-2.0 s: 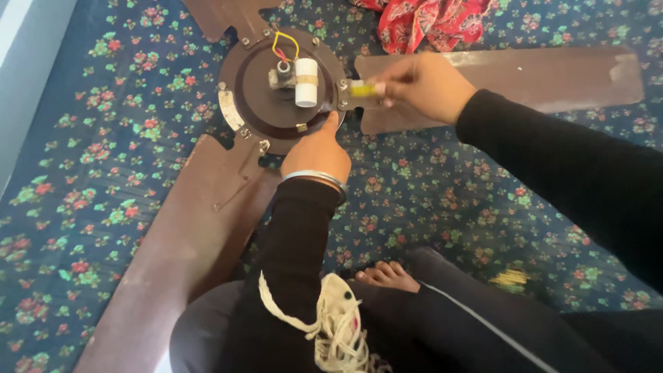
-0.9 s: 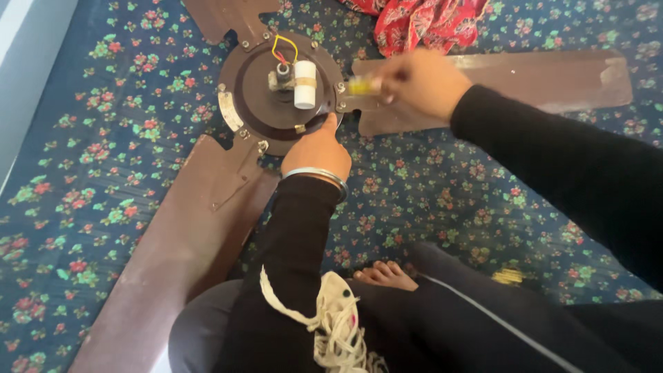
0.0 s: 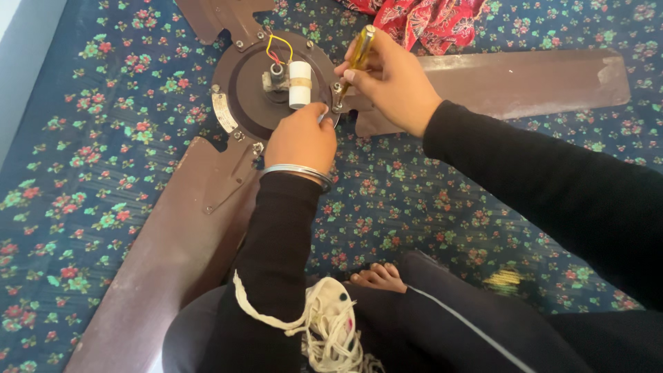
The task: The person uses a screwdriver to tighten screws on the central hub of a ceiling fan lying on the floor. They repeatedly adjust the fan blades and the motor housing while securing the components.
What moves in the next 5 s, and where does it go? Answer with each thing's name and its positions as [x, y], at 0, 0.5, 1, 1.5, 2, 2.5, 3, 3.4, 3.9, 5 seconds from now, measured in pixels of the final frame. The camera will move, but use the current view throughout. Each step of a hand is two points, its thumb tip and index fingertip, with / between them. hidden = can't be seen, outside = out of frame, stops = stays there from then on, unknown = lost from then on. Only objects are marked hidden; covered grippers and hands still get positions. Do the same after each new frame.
yellow-handled screwdriver: [354, 64] [348, 63] [348, 66] [407, 33] [350, 98] [337, 110] [344, 99] [332, 102] [332, 102] [373, 87]
left hand: [328, 118]/[325, 110] [327, 71]/[327, 42] [344, 63]/[353, 31] [323, 85]/[328, 67] [277, 73]/[272, 59] stops
right hand: [352, 75]/[351, 59] [341, 81]/[362, 62] [336, 85]/[342, 53] [393, 33]/[382, 41] [345, 106]/[336, 95] [355, 122]/[343, 94] [329, 110]/[351, 93] [333, 110]/[344, 98] [337, 113]/[340, 96] [358, 102]/[364, 90]

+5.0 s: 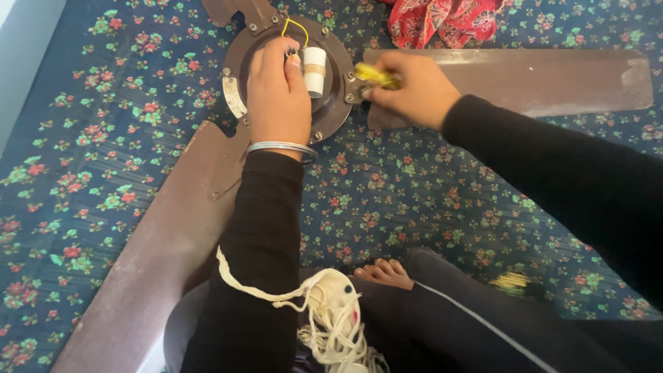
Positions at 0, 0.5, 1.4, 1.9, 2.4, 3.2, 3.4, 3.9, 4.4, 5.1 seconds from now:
yellow-handled screwdriver: [388, 80] [484, 130] [451, 155] [394, 90] [371, 88] [359, 97] [364, 94] [359, 101] [359, 90] [357, 93]
right hand: [373, 94]/[379, 83] [458, 117]/[461, 122] [428, 147]/[426, 149] [370, 108]/[372, 98] [354, 105]/[356, 93] [355, 102]/[353, 90] [364, 98]/[360, 91] [362, 106]/[358, 96] [354, 101]/[355, 86] [358, 105]/[356, 87]

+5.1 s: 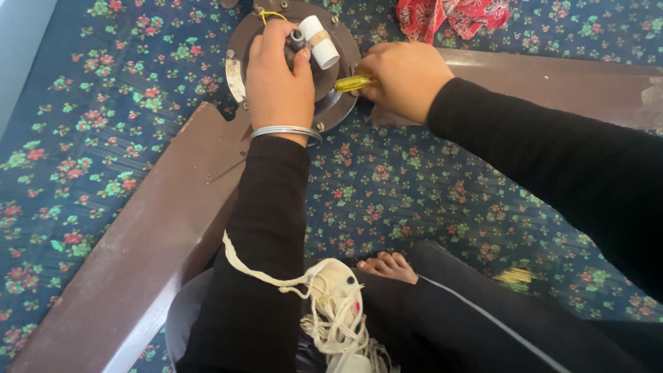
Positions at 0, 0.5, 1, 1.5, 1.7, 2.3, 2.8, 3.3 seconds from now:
yellow-handled screwdriver: [364, 81] [356, 87] [348, 85] [352, 85] [350, 88] [392, 49] [390, 59] [393, 63]
left hand: [304, 51]/[290, 32] [304, 54]/[293, 35] [307, 56]/[298, 33] [308, 68]/[298, 33] [310, 67]/[290, 18] [343, 97]/[348, 83] [355, 90]/[356, 85] [360, 95]/[355, 90]
right hand: [364, 93]/[363, 74] [362, 94]/[364, 80] [361, 88]/[361, 80] [355, 92]/[362, 81] [358, 93]/[362, 84] [369, 57]/[374, 69] [375, 68]/[377, 74] [377, 72]/[377, 78]

